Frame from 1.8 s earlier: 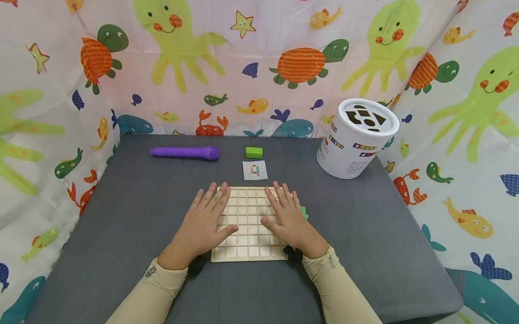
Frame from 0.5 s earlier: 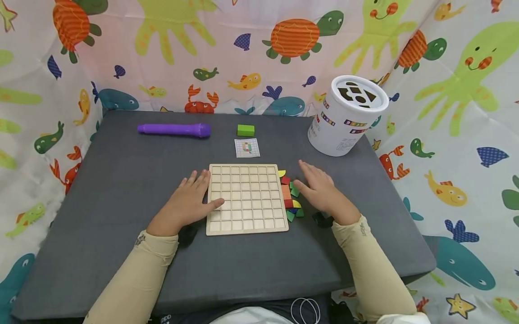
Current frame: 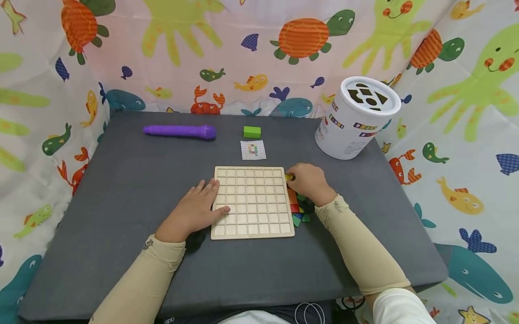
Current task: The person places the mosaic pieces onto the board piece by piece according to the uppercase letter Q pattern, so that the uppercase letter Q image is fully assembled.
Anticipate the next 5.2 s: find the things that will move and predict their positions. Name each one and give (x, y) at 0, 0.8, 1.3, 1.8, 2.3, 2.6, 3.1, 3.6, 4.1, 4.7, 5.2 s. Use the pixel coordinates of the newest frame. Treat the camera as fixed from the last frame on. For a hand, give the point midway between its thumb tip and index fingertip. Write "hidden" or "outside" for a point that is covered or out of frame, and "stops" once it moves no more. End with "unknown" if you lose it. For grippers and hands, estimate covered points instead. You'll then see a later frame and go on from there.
yellow quarter-circle mosaic piece: (288, 177) (288, 182) (253, 181) (239, 179) stops
right hand: (289, 178) (289, 180) (256, 181) (242, 183) (242, 182) (244, 175) (280, 175) (294, 178) (294, 186) stops

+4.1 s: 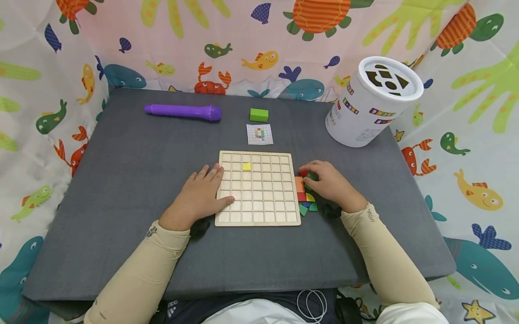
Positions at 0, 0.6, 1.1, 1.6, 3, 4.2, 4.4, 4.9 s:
red square mosaic piece: (302, 173) (301, 173) (304, 172) (303, 167) (257, 166) stops
right hand: (302, 175) (302, 174) (302, 174) (302, 169) (276, 158) (312, 183) (312, 187) (311, 197)

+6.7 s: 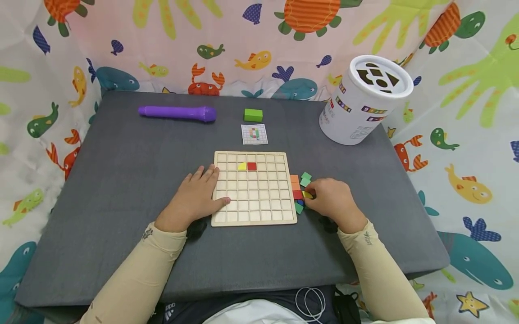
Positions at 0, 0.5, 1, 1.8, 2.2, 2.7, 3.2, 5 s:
yellow quarter-circle mosaic piece: (307, 194) (275, 172) (270, 170) (262, 166) stops
right hand: (307, 196) (277, 174) (261, 170) (311, 157) (308, 159) (310, 159) (305, 169) (299, 178)

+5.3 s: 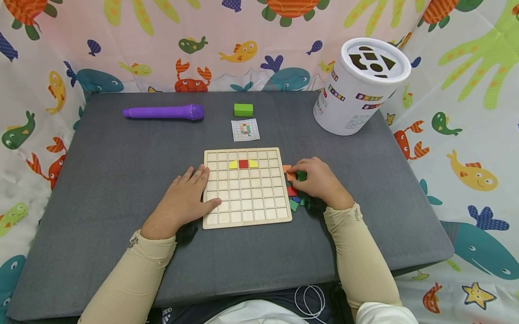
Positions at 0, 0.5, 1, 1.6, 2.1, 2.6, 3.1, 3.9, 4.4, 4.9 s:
orange square mosaic piece: (291, 177) (244, 178) (233, 174) stops
orange square mosaic piece: (287, 168) hidden hidden (286, 168) (287, 170) (264, 173) (233, 184) stops
right hand: (291, 176) (249, 180) (240, 173) (294, 170) (286, 171) (264, 176) (233, 188) (303, 166) (296, 175) (291, 172)

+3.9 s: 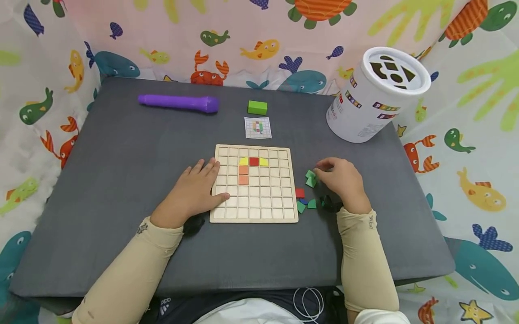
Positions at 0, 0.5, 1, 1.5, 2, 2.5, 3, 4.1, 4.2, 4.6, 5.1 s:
green square mosaic piece: (311, 175) (307, 175) (305, 172) (266, 164) (266, 167) (262, 168) stops
green square mosaic piece: (311, 182) (310, 178) (307, 174) (264, 167) (261, 173) (261, 178) stops
red square mosaic piece: (300, 193) (300, 193) (300, 193) hidden hidden hidden hidden (301, 196) (301, 196) (283, 190) (252, 189)
right hand: (314, 169) (306, 177) (302, 174) (262, 169) (261, 169) (261, 176) (261, 178) (302, 198) (301, 199) (283, 188) (251, 187)

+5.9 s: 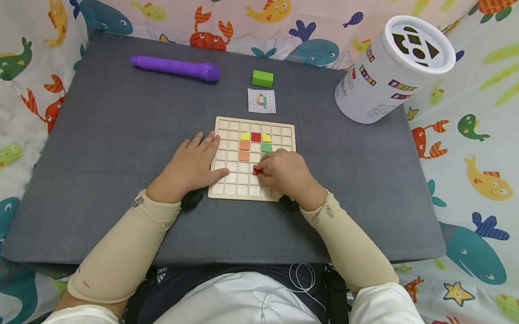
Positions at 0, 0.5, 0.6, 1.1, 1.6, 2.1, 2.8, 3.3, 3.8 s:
green quarter-circle mosaic piece: hidden hidden hidden (302, 193) (303, 187) (296, 183) (244, 171) (243, 167) (241, 167)
right hand: (259, 171) (263, 167) (274, 164) (303, 193) (306, 186) (297, 185) (249, 171) stops

